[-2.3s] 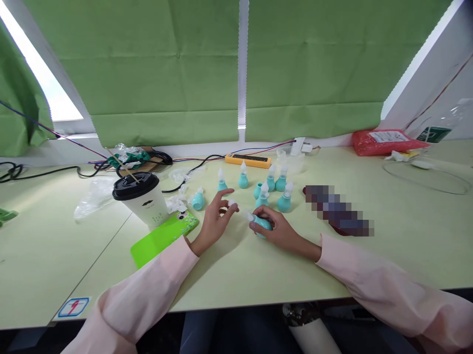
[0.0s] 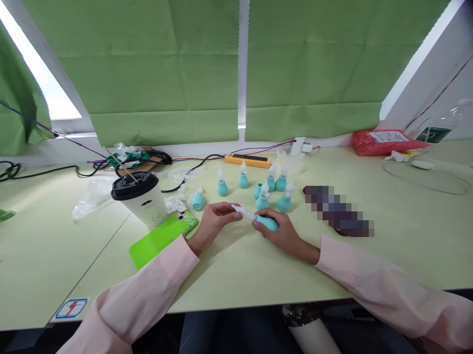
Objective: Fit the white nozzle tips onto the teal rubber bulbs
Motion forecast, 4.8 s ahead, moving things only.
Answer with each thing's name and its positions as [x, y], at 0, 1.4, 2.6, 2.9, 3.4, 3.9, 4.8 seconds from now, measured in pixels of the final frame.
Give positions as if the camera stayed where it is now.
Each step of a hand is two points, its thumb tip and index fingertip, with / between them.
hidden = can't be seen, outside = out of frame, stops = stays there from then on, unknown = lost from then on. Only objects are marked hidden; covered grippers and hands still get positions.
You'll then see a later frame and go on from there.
teal rubber bulb: [268, 223] [269, 227] [268, 227] [261, 211] [238, 206] stops
white nozzle tip: [239, 209] [238, 220] [240, 219] [234, 196] [236, 189] stops
small translucent valve piece: hidden hidden hidden hidden [208, 221] [208, 221] [246, 227]
left hand: [242, 216]/[242, 208] [242, 226]/[243, 220] [245, 227]/[246, 217] [241, 204]/[239, 192] [240, 196]/[239, 181] [209, 212]/[215, 210] [248, 228]/[249, 234]
right hand: [255, 223]/[254, 221] [254, 232]/[254, 222] [252, 231]/[255, 227] [254, 222]/[256, 205] [257, 225]/[255, 215] [255, 230]/[254, 230] [251, 237]/[244, 226]

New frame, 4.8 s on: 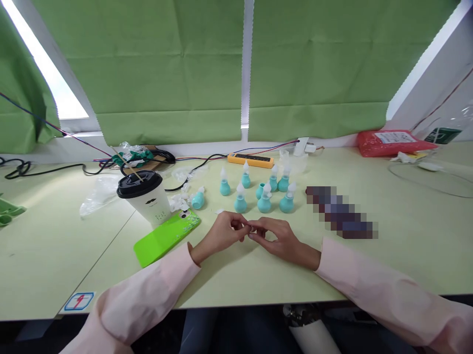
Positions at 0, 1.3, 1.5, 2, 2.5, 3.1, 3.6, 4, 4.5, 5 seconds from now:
clear plastic nozzle connector: hidden hidden hidden [233, 213] [242, 225] [244, 225] stops
left hand: [251, 228]/[252, 234] [190, 204]/[197, 194] [189, 202]/[198, 191] [231, 218]/[240, 204] [245, 233]/[244, 223] [246, 229]/[245, 216] [246, 227]/[247, 215] [247, 229]/[251, 215] stops
right hand: [253, 237]/[247, 226] [255, 232]/[252, 233] [255, 232]/[251, 231] [255, 228]/[251, 228] [254, 226]/[254, 222] [254, 226]/[251, 221] [254, 228]/[250, 225] stops

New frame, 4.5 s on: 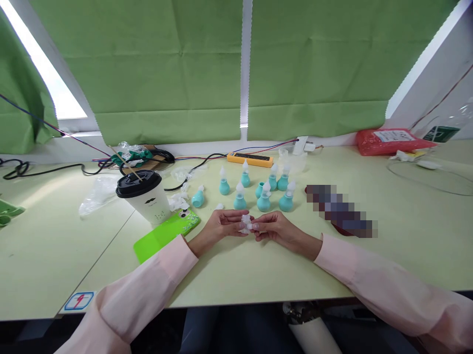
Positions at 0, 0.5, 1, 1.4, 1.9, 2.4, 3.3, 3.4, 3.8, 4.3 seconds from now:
teal rubber bulb: [260, 190] [260, 190] [260, 190] [260, 190] [260, 190] [260, 190] [260, 190] [260, 190] [258, 191] [256, 141]
left hand: [247, 226]/[250, 212] [246, 225]/[251, 213] [246, 225]/[250, 211] [251, 229]/[252, 210] [252, 232]/[253, 205] [223, 207]/[224, 196] [261, 186]/[266, 181] [261, 187]/[266, 184] [260, 189]/[267, 187] [254, 137]/[249, 140]
right hand: [254, 228]/[251, 227] [252, 228]/[250, 227] [256, 225]/[249, 223] [248, 235]/[244, 229] [249, 235]/[247, 227] [249, 235]/[256, 226] [249, 238]/[251, 229] [249, 237]/[252, 230] [249, 236]/[252, 230] [252, 229]/[253, 222]

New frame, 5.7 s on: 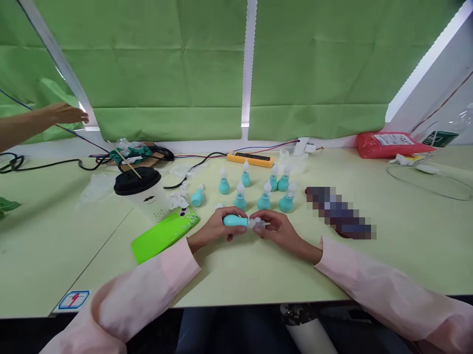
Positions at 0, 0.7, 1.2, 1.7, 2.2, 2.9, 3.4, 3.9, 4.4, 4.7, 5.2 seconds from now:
teal rubber bulb: [234, 220] [234, 225] [238, 230] [238, 231] [242, 230] [260, 222] [268, 229] stops
white nozzle tip: [220, 206] [220, 206] [220, 206] [220, 206] [220, 206] [220, 206] [220, 206] [242, 224] [243, 224] [241, 220] [243, 225]
clear plastic nozzle connector: [256, 223] [256, 228] [254, 230] [255, 227] [258, 217] [264, 200] [253, 217] [250, 225] [251, 225] [251, 222] [251, 227]
left hand: [247, 229]/[247, 220] [249, 236]/[247, 223] [253, 236]/[250, 225] [252, 238]/[251, 222] [252, 233]/[249, 219] [239, 218]/[241, 200] [228, 210]/[227, 207] [243, 226]/[245, 221] [243, 226]/[245, 222] [242, 224]/[243, 221] [244, 228]/[245, 226]
right hand: [255, 228]/[250, 220] [254, 232]/[260, 224] [253, 231]/[262, 229] [254, 224]/[260, 227] [255, 225]/[256, 222] [261, 214]/[258, 211] [258, 224]/[254, 222] [258, 232]/[254, 223] [258, 233]/[253, 224] [257, 230]/[254, 221] [256, 235]/[252, 225]

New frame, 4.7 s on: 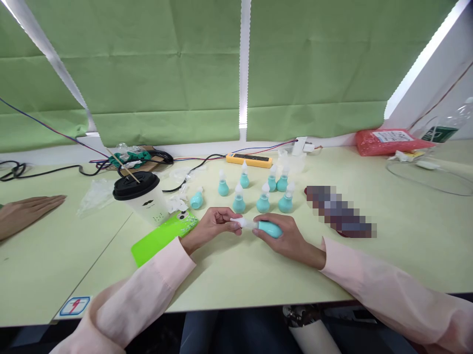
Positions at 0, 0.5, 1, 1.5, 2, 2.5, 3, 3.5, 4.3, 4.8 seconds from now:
teal rubber bulb: [270, 229] [269, 231] [268, 230] [266, 229] [240, 210] [215, 200] stops
white nozzle tip: [239, 222] [241, 227] [238, 225] [241, 223] [220, 197] [214, 185] stops
clear plastic nozzle connector: [250, 224] [250, 228] [249, 227] [250, 226] [228, 202] hidden hidden hidden hidden hidden
left hand: [240, 226]/[242, 223] [243, 230]/[244, 228] [243, 229]/[241, 228] [243, 227]/[246, 220] [227, 202]/[227, 202] [217, 185]/[217, 187] [206, 198]/[204, 200] [209, 213]/[207, 216] [188, 190]/[191, 187] [204, 198]/[202, 193]
right hand: [255, 232]/[253, 223] [255, 236]/[250, 227] [252, 233]/[249, 226] [251, 233]/[248, 223] [258, 225]/[256, 206] [276, 195]/[277, 188] [300, 178]/[299, 175] [301, 178]/[300, 177] [298, 181]/[297, 179] [295, 182]/[294, 179]

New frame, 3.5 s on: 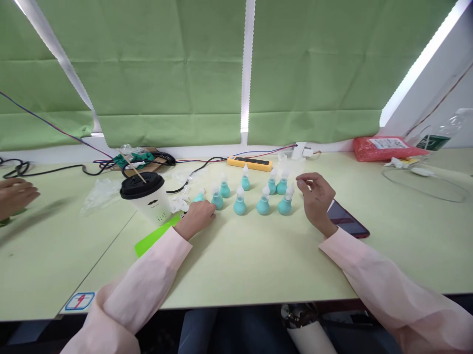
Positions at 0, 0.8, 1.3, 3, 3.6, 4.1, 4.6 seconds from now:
teal rubber bulb with clear connector: [199, 199] [199, 199] [204, 199] [207, 197] stops
teal rubber bulb: [285, 206] [285, 206] [285, 206] hidden [265, 237] [267, 238] [265, 227]
white nozzle tip: [290, 192] [290, 192] [290, 192] hidden [246, 230] [237, 223] hidden
left hand: [212, 213]/[209, 216] [192, 190]/[194, 188] [207, 199]/[205, 194] [211, 198]/[200, 180] [241, 219]/[238, 219] [242, 214]/[234, 235] [248, 230]/[244, 223]

